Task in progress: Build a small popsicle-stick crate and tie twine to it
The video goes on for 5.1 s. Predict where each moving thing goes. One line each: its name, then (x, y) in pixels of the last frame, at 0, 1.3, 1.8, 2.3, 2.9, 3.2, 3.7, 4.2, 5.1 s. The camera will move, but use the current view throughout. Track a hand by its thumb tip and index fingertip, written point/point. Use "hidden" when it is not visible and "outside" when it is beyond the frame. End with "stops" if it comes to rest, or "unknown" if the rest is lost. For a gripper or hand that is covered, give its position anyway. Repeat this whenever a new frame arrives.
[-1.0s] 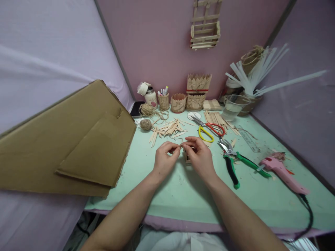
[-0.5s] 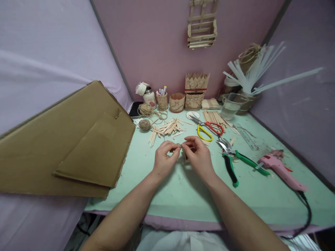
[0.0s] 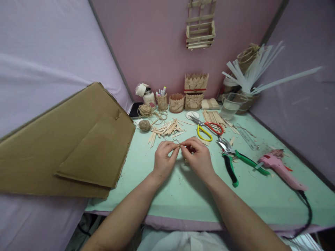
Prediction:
left hand: (178, 147)/(181, 148) (179, 148)/(181, 152) (180, 147)/(181, 148) (184, 152)/(185, 153) (178, 145)/(179, 145) (180, 148)/(182, 148) (182, 149)/(184, 149) (180, 148)/(181, 149) (179, 146)/(180, 149)
right hand: (183, 145)/(180, 147) (185, 141)/(187, 146) (187, 139)/(182, 143) (182, 144)/(182, 146) (182, 148)/(179, 145) (182, 144)/(181, 147) (182, 142)/(183, 145) (181, 144)/(184, 141) (183, 146)/(180, 146)

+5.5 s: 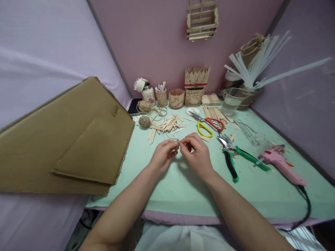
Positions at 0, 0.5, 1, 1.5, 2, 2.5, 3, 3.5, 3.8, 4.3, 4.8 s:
jute twine strand: (179, 142) (181, 141) (182, 143) (181, 142) (186, 146) (178, 141) (181, 143) (182, 143) (183, 143) (181, 142) (179, 141)
left hand: (180, 143)/(178, 147) (182, 144)/(181, 144) (182, 147)/(183, 149) (183, 148)/(186, 147) (187, 151)/(188, 152) (176, 142)/(178, 141) (181, 144)/(181, 146) (182, 146)/(184, 147) (183, 146)/(185, 148) (180, 144)/(181, 147) (177, 142)/(179, 144)
right hand: (182, 144)/(181, 146) (182, 140)/(183, 143) (189, 135)/(191, 138) (183, 139)/(180, 142) (187, 135)/(187, 135) (180, 143)/(182, 147) (183, 140)/(185, 141) (183, 139)/(184, 142) (183, 139)/(185, 140) (182, 140)/(185, 137) (182, 142)/(181, 142)

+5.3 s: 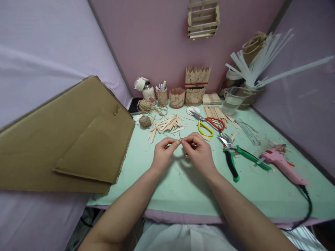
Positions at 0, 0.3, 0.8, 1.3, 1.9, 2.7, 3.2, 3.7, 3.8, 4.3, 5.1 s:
jute twine strand: (180, 141) (179, 140) (182, 141) (185, 144) (184, 142) (191, 148) (192, 149) (180, 141) (178, 140) (179, 141) (182, 142)
left hand: (180, 142)/(179, 144) (181, 141)/(178, 144) (181, 145)/(183, 147) (184, 147)/(185, 148) (184, 148)/(188, 147) (189, 154)/(192, 156) (192, 157)/(194, 159) (179, 142)/(182, 143) (176, 139)/(178, 139) (178, 142)/(181, 141) (181, 145)/(185, 146)
right hand: (183, 141)/(182, 144) (181, 142)/(181, 144) (183, 140)/(184, 142) (194, 131)/(190, 133) (184, 137)/(179, 143) (190, 132)/(191, 136) (191, 132)/(191, 136) (188, 133)/(187, 136) (183, 136)/(184, 141) (181, 142)/(183, 143) (183, 140)/(183, 141)

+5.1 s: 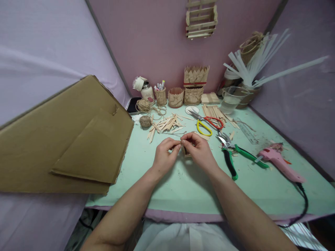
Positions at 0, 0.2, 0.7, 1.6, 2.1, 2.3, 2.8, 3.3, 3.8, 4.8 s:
right hand: (182, 140)/(182, 140) (182, 140)/(183, 141) (182, 140)/(185, 136) (182, 140)/(186, 137) (183, 141)/(181, 143) (183, 141)/(183, 144) (181, 143)/(181, 145) (190, 134)/(190, 137) (187, 134)/(183, 140) (183, 136)/(184, 144)

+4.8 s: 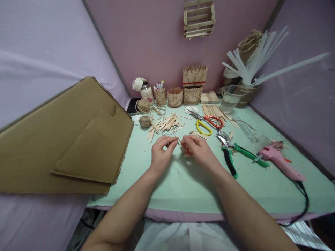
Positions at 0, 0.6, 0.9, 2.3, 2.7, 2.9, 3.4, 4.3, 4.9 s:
left hand: (178, 141)/(180, 140) (177, 142)/(179, 142) (180, 143)/(182, 144) (179, 143)/(180, 144) (179, 142)/(179, 143) (178, 141)/(179, 142) (180, 142)/(178, 143) (181, 146)/(184, 147) (183, 147)/(182, 141)
right hand: (182, 136)/(183, 144) (182, 142)/(177, 140) (182, 139)/(182, 142) (183, 138)/(184, 135) (183, 140)/(184, 140) (183, 141)/(181, 142) (183, 142)/(182, 144) (190, 136)/(190, 139) (189, 131)/(184, 138)

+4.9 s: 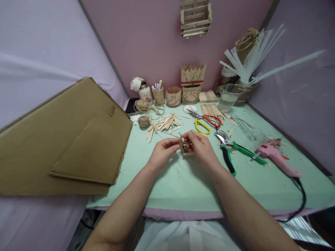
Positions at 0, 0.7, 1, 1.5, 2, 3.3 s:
jute twine strand: (181, 141) (174, 136) (179, 142) (179, 141) (184, 145) (180, 141)
left hand: (182, 146)/(181, 141) (179, 141)/(176, 140) (182, 147)/(183, 145) (182, 149)/(186, 153) (185, 150)/(189, 151) (179, 145)/(181, 146)
right hand: (188, 130)/(183, 137) (182, 139)/(181, 144) (183, 137)/(179, 142) (181, 139)/(183, 143) (188, 132)/(188, 135) (181, 139)/(184, 141)

